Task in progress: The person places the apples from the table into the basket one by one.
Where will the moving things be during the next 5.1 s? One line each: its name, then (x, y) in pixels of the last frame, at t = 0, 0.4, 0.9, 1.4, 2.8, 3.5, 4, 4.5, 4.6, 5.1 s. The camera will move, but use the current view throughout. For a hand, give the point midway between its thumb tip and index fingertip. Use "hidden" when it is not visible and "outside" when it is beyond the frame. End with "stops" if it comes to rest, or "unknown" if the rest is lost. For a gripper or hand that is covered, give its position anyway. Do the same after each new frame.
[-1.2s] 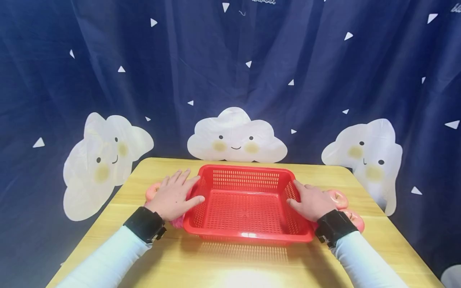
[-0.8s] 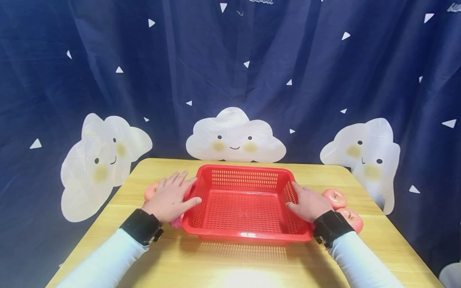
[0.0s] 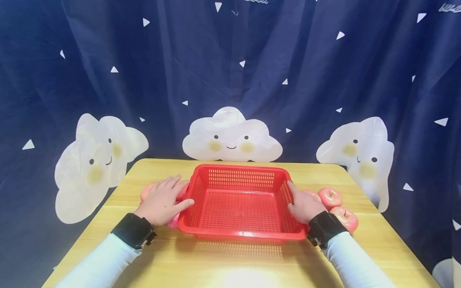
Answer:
magenta apple: hidden hidden (154, 213) (154, 213) (158, 197) (179, 182) (198, 177) (210, 175) (213, 175) (222, 179)
left hand: (189, 194) (180, 196) (168, 205) (162, 212) (161, 196) (182, 182) (200, 179) (214, 178) (218, 178) (227, 182)

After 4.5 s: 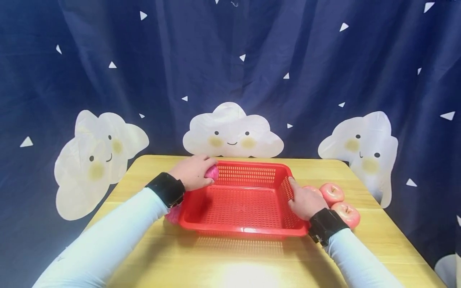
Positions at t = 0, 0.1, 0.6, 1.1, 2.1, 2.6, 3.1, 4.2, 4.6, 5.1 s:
magenta apple: (210, 172) (213, 172) (222, 176) (221, 183) (218, 185) (217, 185) stops
left hand: (215, 175) (218, 175) (227, 178) (225, 183) (221, 184) (221, 183) (219, 180) (183, 182) (171, 184) (162, 187)

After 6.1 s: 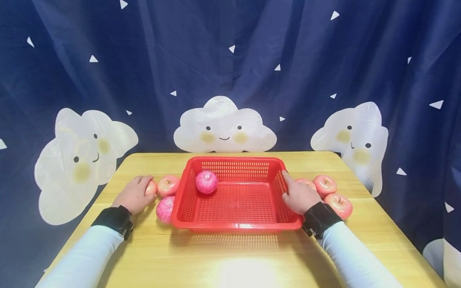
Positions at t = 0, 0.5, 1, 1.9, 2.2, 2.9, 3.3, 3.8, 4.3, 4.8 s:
pale pink-yellow apple: (148, 190) (148, 190) (147, 192) (159, 173) (169, 166) (200, 161) (220, 165) (241, 170) (240, 176) (239, 182)
left hand: (151, 187) (150, 187) (148, 188) (162, 172) (173, 167) (204, 163) (224, 165) (245, 171) (245, 177) (244, 182)

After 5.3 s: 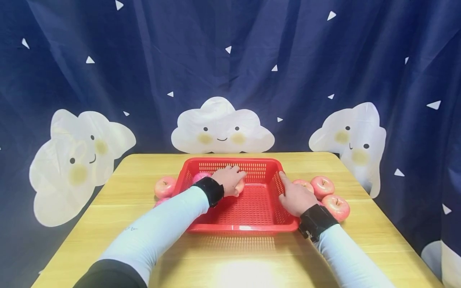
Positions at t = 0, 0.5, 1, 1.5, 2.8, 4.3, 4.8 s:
pink-red apple: (165, 188) (165, 188) (165, 188) (165, 188) (165, 188) (167, 186) (164, 176)
left hand: (241, 186) (239, 184) (233, 177) (218, 167) (172, 179) (170, 187) (167, 176)

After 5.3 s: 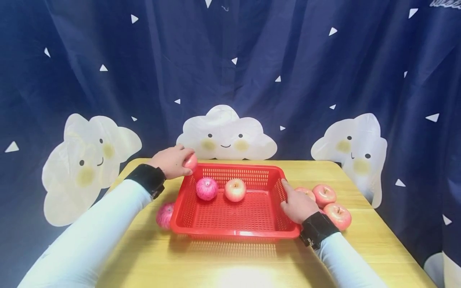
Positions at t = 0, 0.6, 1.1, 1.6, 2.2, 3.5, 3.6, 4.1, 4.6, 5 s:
pink-red apple: (188, 162) (227, 166) (250, 175) (263, 182) (267, 190) (262, 191) stops
left hand: (191, 164) (231, 168) (253, 177) (267, 186) (271, 191) (254, 184) (249, 182) (228, 174) (197, 178) (175, 190)

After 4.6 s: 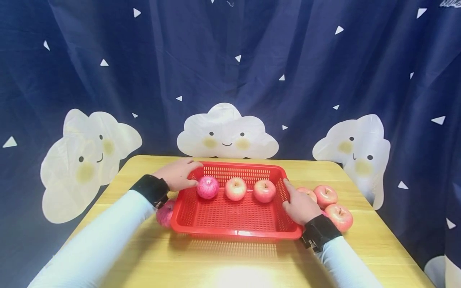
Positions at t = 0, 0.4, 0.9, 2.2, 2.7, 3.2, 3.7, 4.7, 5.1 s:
magenta apple: (166, 214) (166, 214) (166, 214) (167, 201) (172, 179) (205, 179) (223, 194) (223, 204) (221, 202)
left hand: (198, 177) (176, 189) (178, 211) (169, 202) (174, 182) (206, 182) (226, 196) (226, 205) (219, 189)

